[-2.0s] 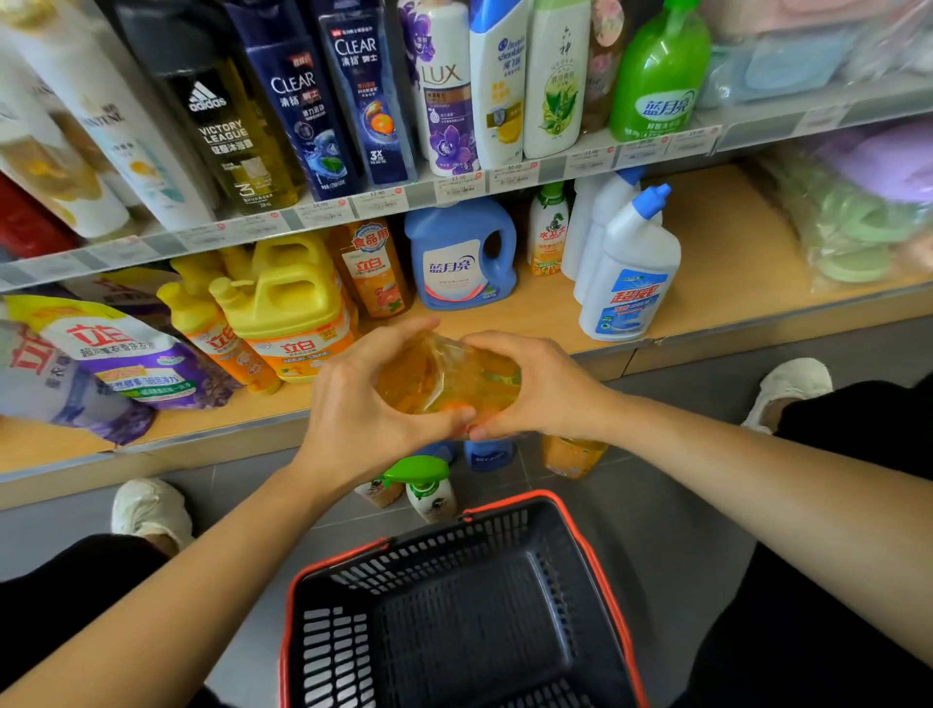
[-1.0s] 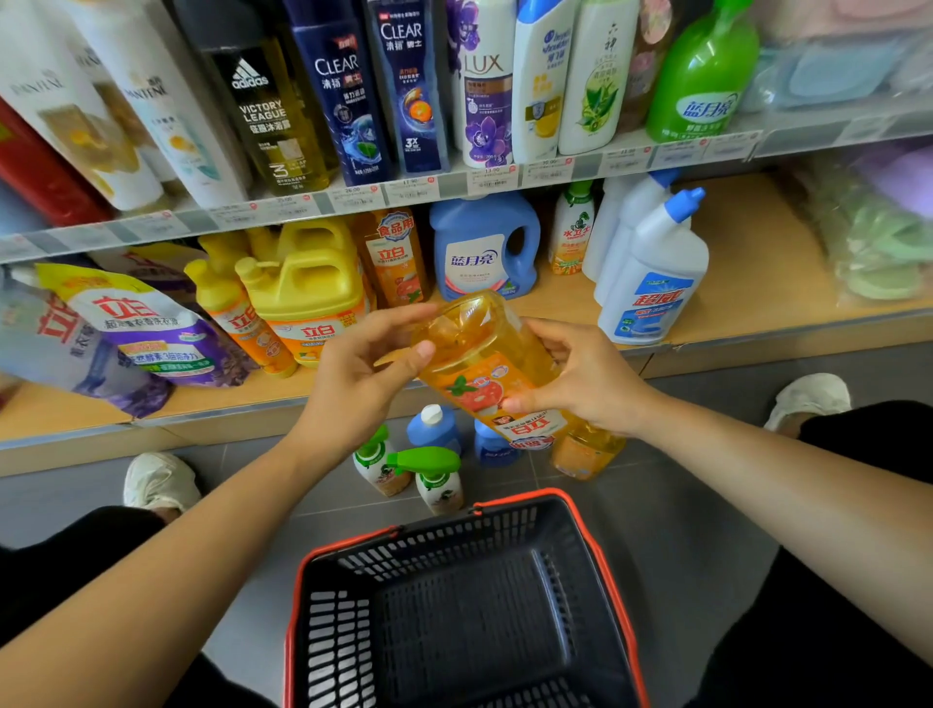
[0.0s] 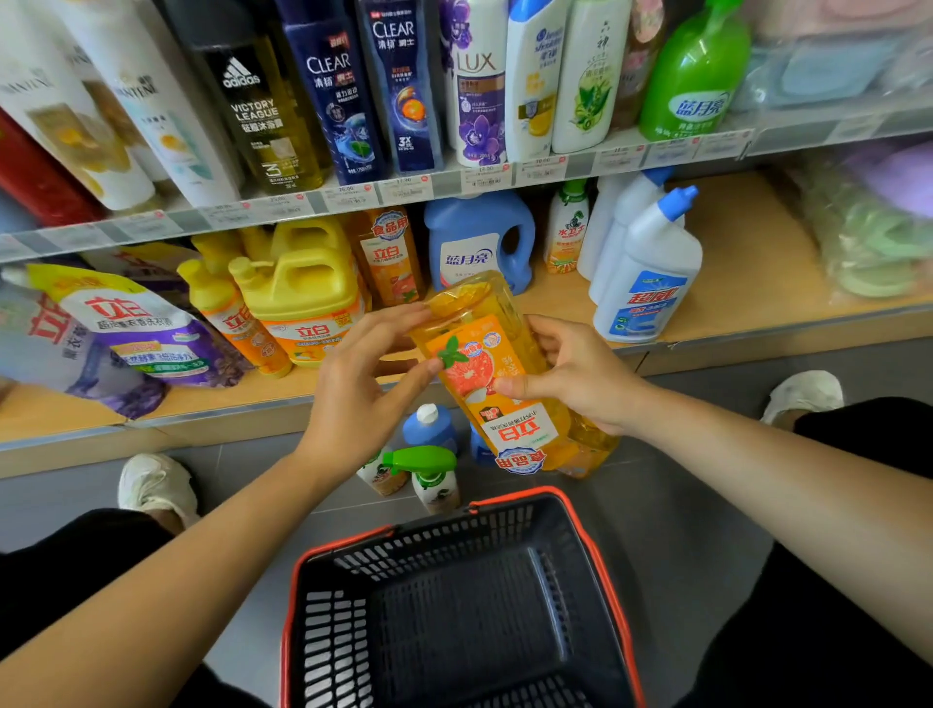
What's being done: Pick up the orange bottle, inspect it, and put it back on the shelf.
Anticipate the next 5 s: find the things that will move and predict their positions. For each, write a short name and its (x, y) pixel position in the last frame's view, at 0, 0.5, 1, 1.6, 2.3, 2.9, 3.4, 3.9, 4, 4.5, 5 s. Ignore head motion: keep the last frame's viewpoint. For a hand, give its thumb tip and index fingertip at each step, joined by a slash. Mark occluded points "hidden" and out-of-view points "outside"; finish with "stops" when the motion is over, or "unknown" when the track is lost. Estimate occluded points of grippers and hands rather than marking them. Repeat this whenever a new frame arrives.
orange dish soap pump bottle: (493, 380) (517, 335) (564, 309) (541, 390) (509, 456) (502, 464) stops
orange dish soap pump bottle: (389, 258) (389, 258) (389, 258) (389, 258) (389, 258) (389, 258) (389, 258) (387, 256) (385, 254) (391, 258) (438, 318)
orange dish soap pump bottle: (586, 450) (586, 450) (586, 450) (595, 433) (583, 431) (584, 443) stops
left hand: (435, 361)/(429, 310) (512, 454)/(509, 432) (482, 396)/(488, 378) (549, 356)/(554, 332) (518, 446)/(520, 424) (428, 440)/(399, 418) (428, 440)/(402, 432) (427, 438)/(400, 430) (427, 438)/(400, 430) (427, 439)/(403, 434) (412, 420)/(402, 417)
right hand: (495, 380)/(494, 333) (526, 330)/(532, 300) (580, 302)/(599, 281) (585, 421)/(590, 393) (596, 420)/(590, 392) (472, 356)/(470, 337) (392, 297)/(419, 247) (377, 286)/(415, 238) (373, 284)/(412, 236) (374, 279)/(403, 246) (429, 339)/(440, 287)

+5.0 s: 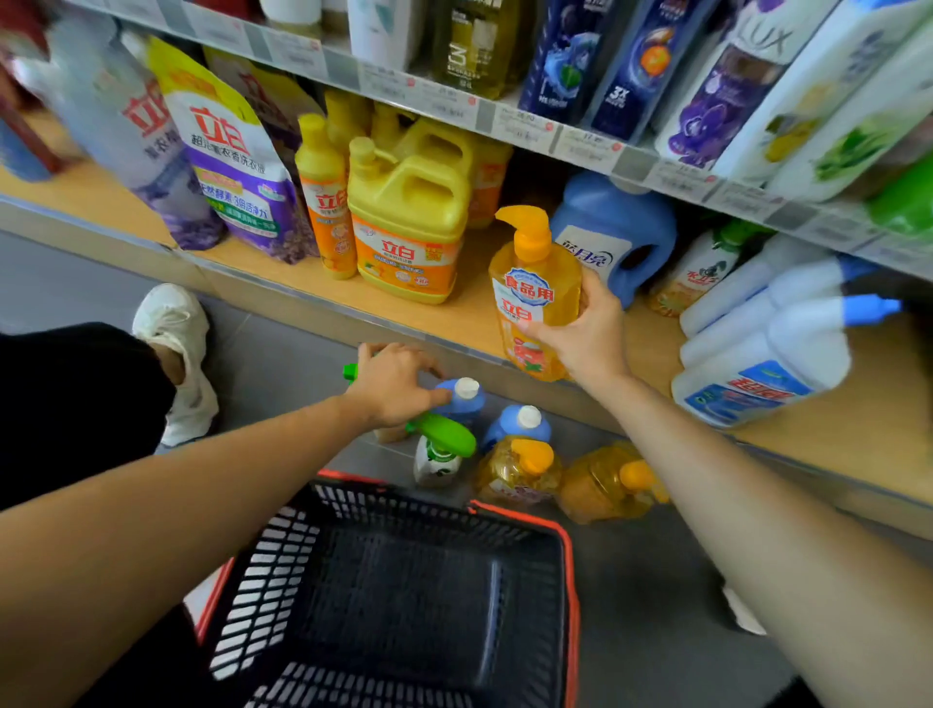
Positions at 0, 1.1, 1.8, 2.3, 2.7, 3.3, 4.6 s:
orange dish soap pump bottle: (535, 304) (547, 421) (576, 425) (562, 454) (565, 451) (558, 453) (560, 432)
left hand: (456, 391)/(444, 381) (522, 423)/(537, 378) (545, 406)/(552, 366) (511, 309)/(503, 336) (489, 338)/(485, 335) (529, 387)/(544, 334) (529, 361)/(543, 324)
right hand: (517, 321)/(553, 273) (531, 472)/(562, 366) (556, 476)/(582, 362) (551, 474)/(576, 374) (550, 475)/(571, 369) (547, 476)/(566, 373) (581, 422)/(584, 362)

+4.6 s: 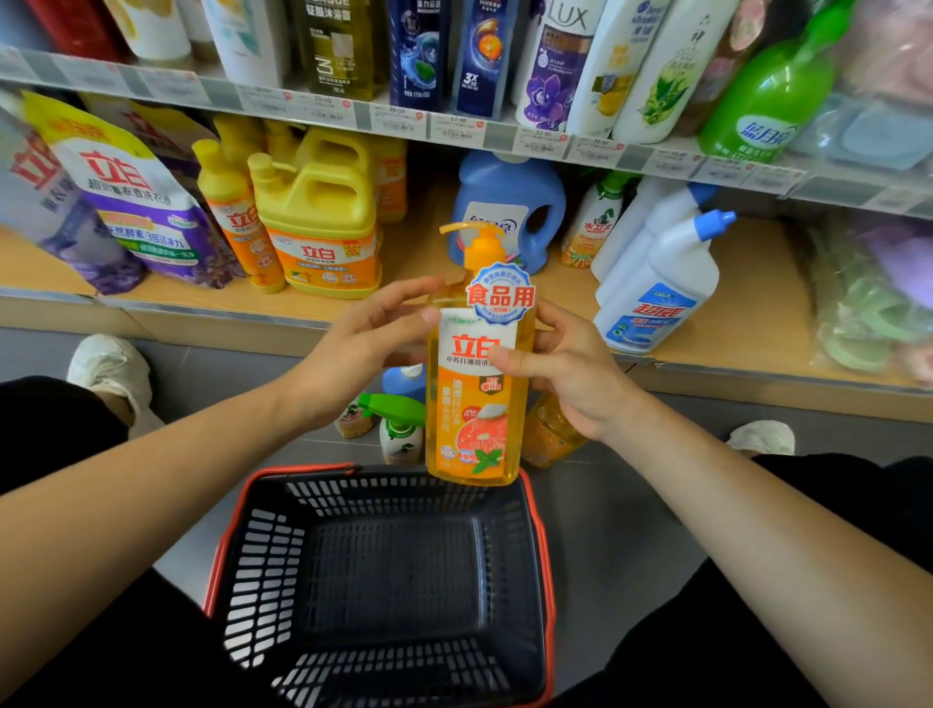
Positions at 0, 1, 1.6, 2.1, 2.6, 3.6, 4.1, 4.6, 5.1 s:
orange dish soap pump bottle: (481, 372) (469, 325) (506, 337) (482, 344) (493, 350) (542, 316) (541, 326) (520, 334) (518, 388)
orange dish soap pump bottle: (551, 432) (551, 432) (551, 432) (551, 432) (551, 432) (551, 432) (551, 432) (569, 416) (564, 427)
left hand: (438, 315)/(446, 283) (475, 338)/(450, 282) (485, 351)/(504, 296) (461, 323)/(458, 306) (458, 328)/(477, 290) (483, 416)/(495, 398) (468, 300)/(475, 309) (540, 291)/(549, 281) (539, 383)/(553, 370)
right hand: (491, 356)/(490, 310) (494, 366)/(519, 280) (479, 381)/(506, 295) (477, 391)/(499, 296) (489, 374)/(508, 308) (551, 298)/(580, 261) (604, 341)/(598, 342) (557, 420)/(564, 393) (575, 418)/(582, 395)

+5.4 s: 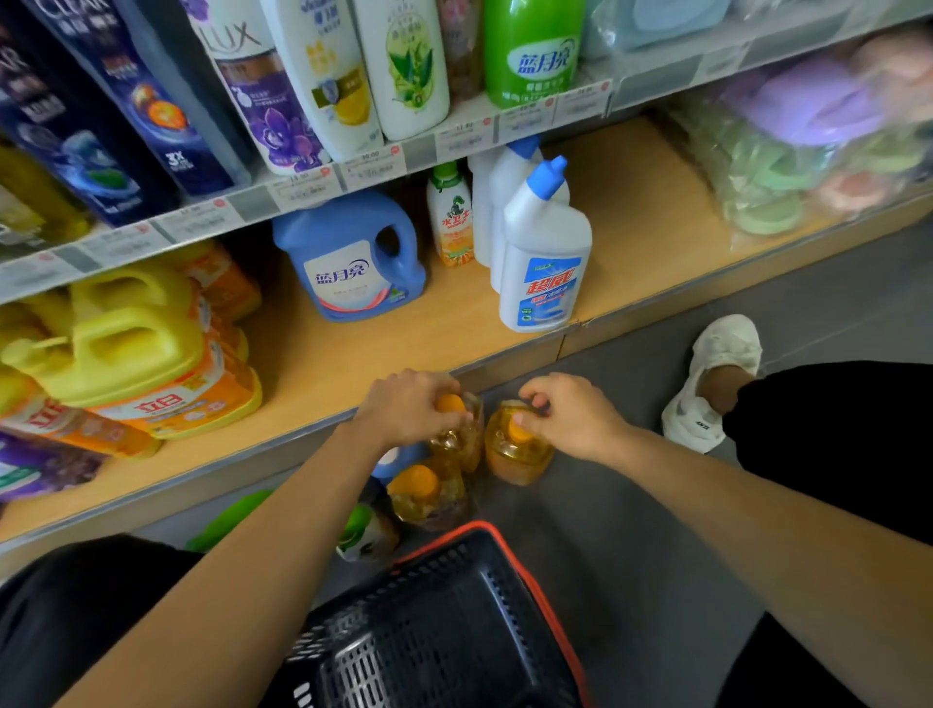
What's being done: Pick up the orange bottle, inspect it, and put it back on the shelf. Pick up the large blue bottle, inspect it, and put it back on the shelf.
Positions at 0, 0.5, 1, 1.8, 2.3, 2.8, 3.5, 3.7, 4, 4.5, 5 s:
white spray bottle with green trigger: (450, 215) (450, 215) (448, 223) (452, 269) (416, 383) (381, 552) (325, 557) (326, 569) (345, 559) (357, 590) (360, 598)
left hand: (467, 413)/(456, 389) (472, 255)/(437, 232) (461, 256)/(429, 245) (465, 306)/(433, 280) (406, 445)/(414, 386) (316, 533)/(325, 450) (249, 490)/(264, 476) (247, 489)/(264, 486) (291, 495)/(284, 443) (275, 481)/(260, 451) (257, 483)/(267, 441)
right hand: (512, 415)/(517, 394) (529, 254)/(553, 194) (529, 258)/(554, 200) (526, 257)/(552, 201) (461, 333)/(445, 274) (371, 469)/(364, 419) (331, 505)/(318, 452) (335, 513)/(316, 461) (348, 494)/(349, 453) stops

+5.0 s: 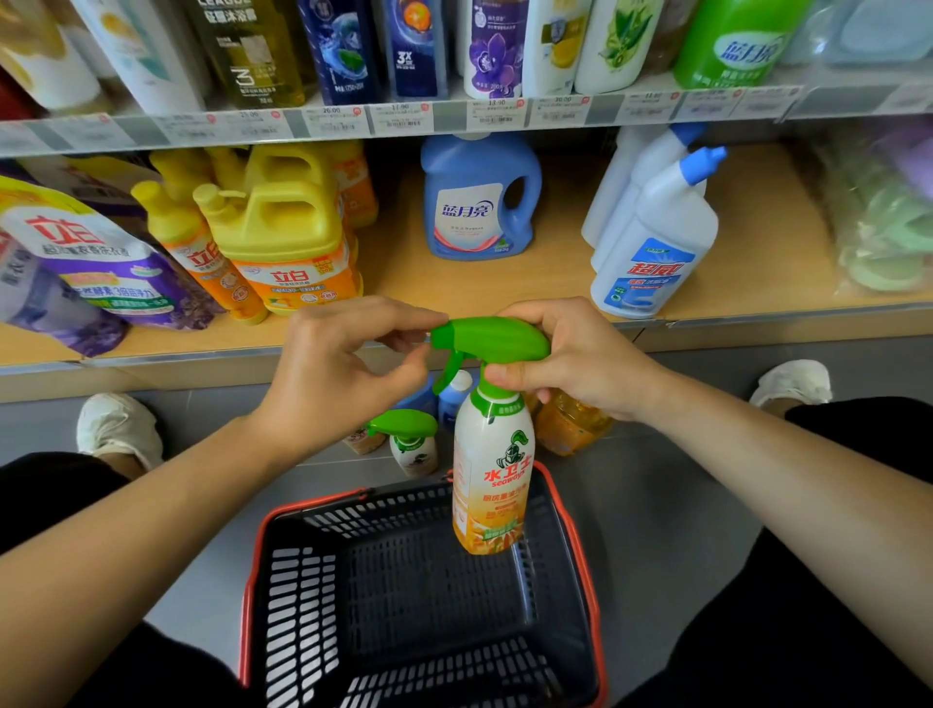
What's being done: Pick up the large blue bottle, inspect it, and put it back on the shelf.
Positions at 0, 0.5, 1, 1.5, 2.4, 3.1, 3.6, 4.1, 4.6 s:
white spray bottle with green trigger: (493, 448) (495, 408) (501, 398) (497, 399) (455, 283) (445, 329) (450, 333) (465, 332) (462, 325)
left hand: (417, 341)/(437, 309) (504, 454)/(498, 388) (512, 431)/(511, 380) (525, 436)/(505, 390) (470, 315)/(467, 287) (458, 373)/(448, 276) (465, 375)/(449, 289) (475, 381)/(458, 292) (480, 366)/(455, 285)
right hand: (482, 370)/(482, 352) (521, 309)/(520, 308) (512, 308)/(485, 306) (503, 313)/(491, 320) (486, 403)/(475, 360) (489, 356)/(496, 272) (498, 330)/(477, 272) (504, 306)/(510, 263) (535, 284)/(524, 244)

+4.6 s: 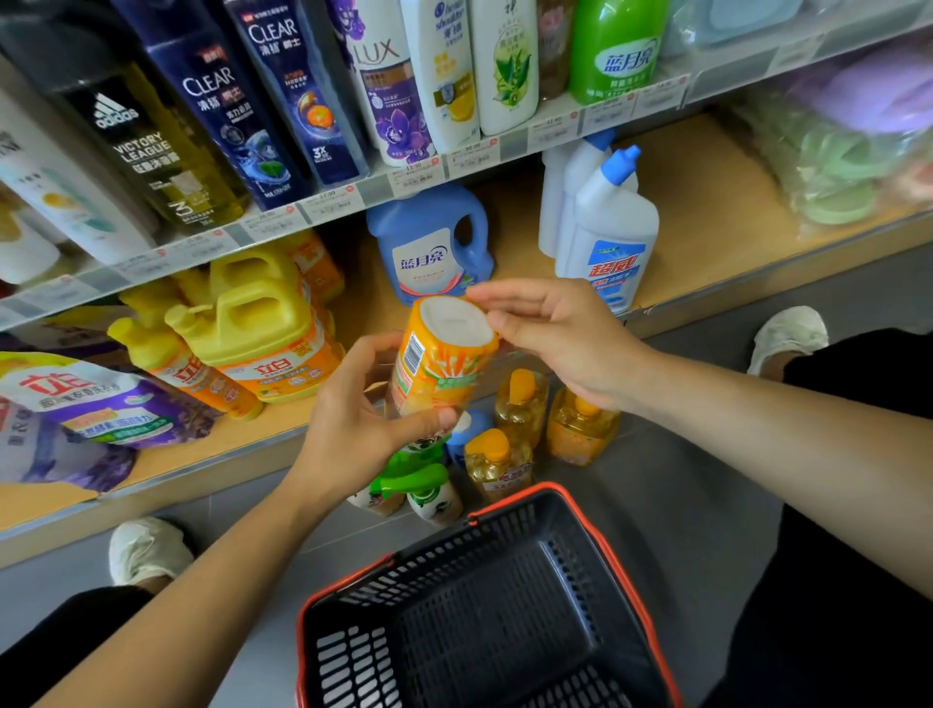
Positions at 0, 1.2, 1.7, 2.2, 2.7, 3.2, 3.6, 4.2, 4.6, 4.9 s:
white spray bottle with green trigger: (434, 377) (478, 378) (577, 399) (579, 463) (595, 473) stops
white toilet cleaner bottle with blue cap: (608, 241) (608, 241) (608, 241) (608, 241) (608, 241) (608, 241) (602, 246) (560, 290) (484, 376) (430, 415)
left hand: (459, 414)/(417, 342) (428, 404)/(438, 372) (521, 348)/(533, 350) (548, 450)/(547, 435) (532, 395)/(528, 367) (548, 389)/(537, 374) (547, 392)/(538, 377) (548, 347)/(495, 275) (508, 404)/(490, 349) (447, 436)/(443, 388)
right hand: (490, 322)/(470, 288) (473, 317)/(461, 314) (572, 318)/(564, 319) (585, 455)/(574, 427) (615, 465)/(600, 445) (619, 261)/(641, 219) (586, 194)/(598, 169) (556, 214)/(558, 194) (504, 270)/(495, 255) (491, 315)/(458, 278)

